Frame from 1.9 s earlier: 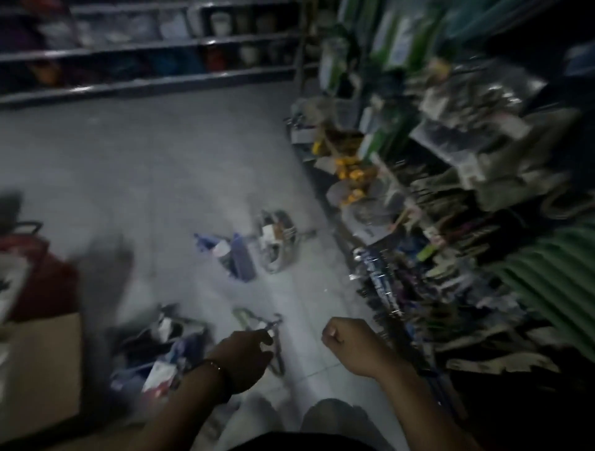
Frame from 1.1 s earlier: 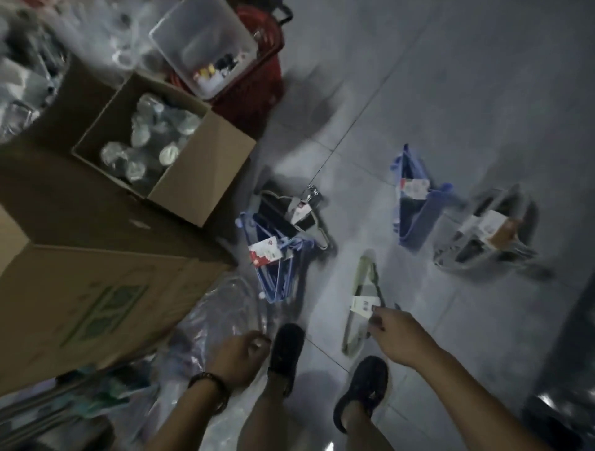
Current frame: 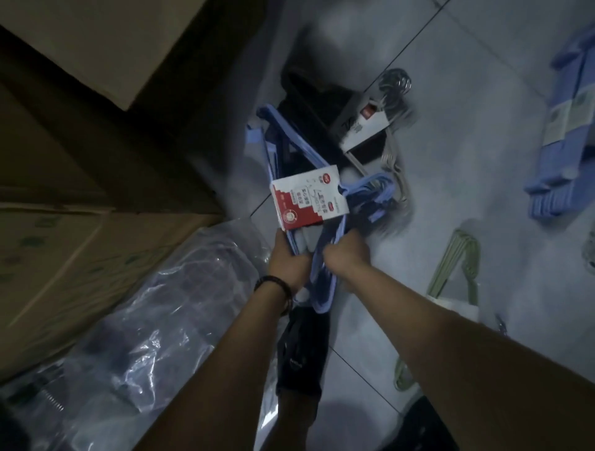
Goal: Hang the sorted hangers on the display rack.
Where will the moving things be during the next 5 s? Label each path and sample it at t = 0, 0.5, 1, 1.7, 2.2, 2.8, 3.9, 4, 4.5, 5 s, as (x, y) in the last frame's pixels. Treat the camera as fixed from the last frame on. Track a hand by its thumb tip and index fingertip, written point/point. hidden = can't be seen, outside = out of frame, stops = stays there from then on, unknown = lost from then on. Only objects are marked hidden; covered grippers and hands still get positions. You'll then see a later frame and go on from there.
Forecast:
blue hanger pack with red-white label: (309, 200) (492, 284) hidden hidden hidden hidden hidden hidden hidden hidden
blue hanger pack with red-white label: (296, 219) (397, 375) hidden hidden hidden hidden hidden hidden hidden hidden
left hand: (311, 256)/(300, 229) (524, 350)/(417, 278) unknown
right hand: (329, 245)/(336, 242) (462, 364)/(450, 315) unknown

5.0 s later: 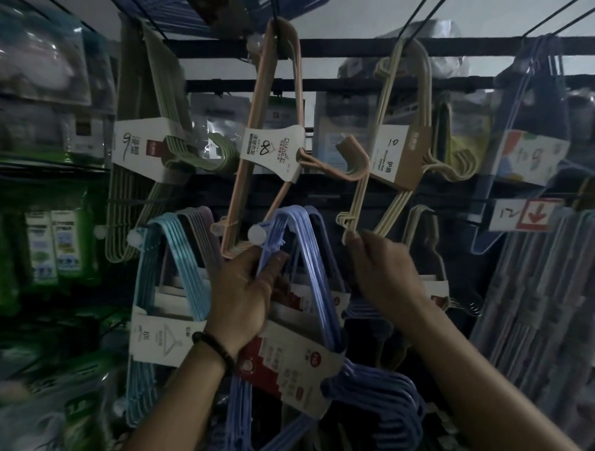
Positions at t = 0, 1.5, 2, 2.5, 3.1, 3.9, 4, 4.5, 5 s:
blue hanger pack with red-white label: (286, 358) (273, 383) stops
left hand: (276, 255)/(283, 267) outside unknown
right hand: (350, 232)/(357, 261) outside outside unknown

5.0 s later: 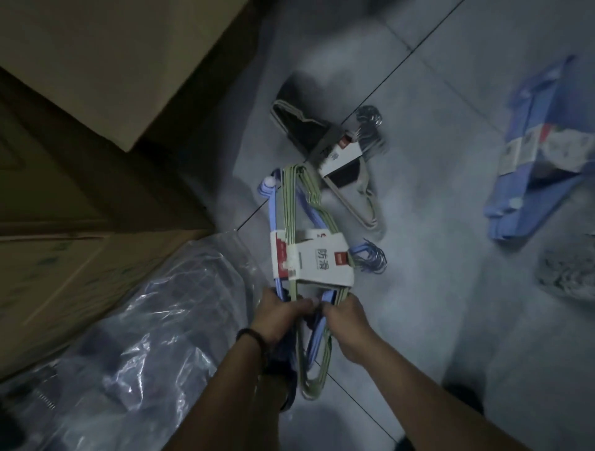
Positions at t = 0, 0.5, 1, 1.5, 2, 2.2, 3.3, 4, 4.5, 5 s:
blue hanger pack with red-white label marked 5.9: (296, 249) (580, 207) hidden hidden hidden hidden hidden hidden hidden hidden
green hanger pack with white label: (319, 260) outside hidden hidden hidden hidden hidden hidden hidden hidden

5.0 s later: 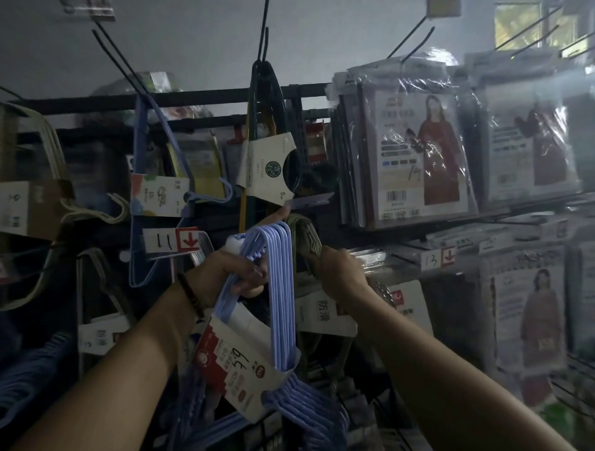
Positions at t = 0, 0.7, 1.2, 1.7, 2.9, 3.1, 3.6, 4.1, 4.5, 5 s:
blue hanger pack with red-white label marked 5.9: (244, 363) (216, 413) outside outside outside stops
green hanger pack with white label: (325, 312) (302, 313) stops
left hand: (266, 269)/(281, 263) (223, 317)/(238, 267) outside outside outside unknown
right hand: (313, 258)/(321, 263) (291, 268)/(301, 291) outside outside outside outside unknown

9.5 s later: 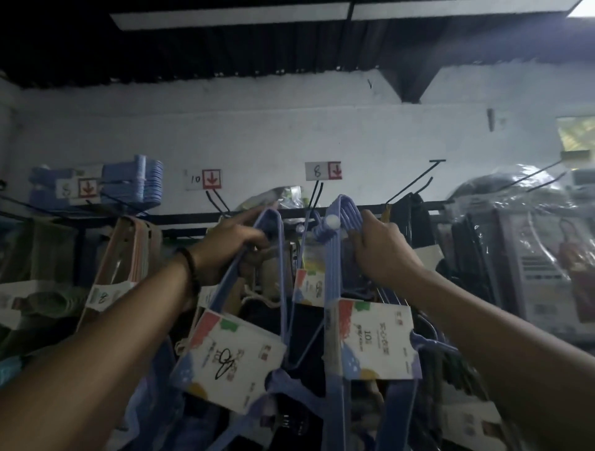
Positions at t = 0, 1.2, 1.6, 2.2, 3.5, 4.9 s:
blue hanger pack with multicolored label: (374, 339) (348, 282) (340, 269) (326, 281) (316, 271) (316, 271)
blue hanger pack with multicolored label marked 8: (230, 361) (214, 277) (221, 279) (214, 276) (302, 309) (323, 292)
price tag marked 8 with red arrow: (324, 171) (322, 157) (322, 158) (322, 160) (324, 172) (324, 172)
left hand: (267, 241)/(284, 212) (282, 197)/(313, 161) (280, 197)/(314, 163) (282, 197)/(314, 163) (305, 198)/(308, 169) (310, 198)/(309, 176)
right hand: (354, 230)/(357, 229) (346, 204)/(344, 194) (338, 204)/(337, 192) (330, 215)/(331, 203) (314, 224)/(316, 220) (337, 241)/(342, 227)

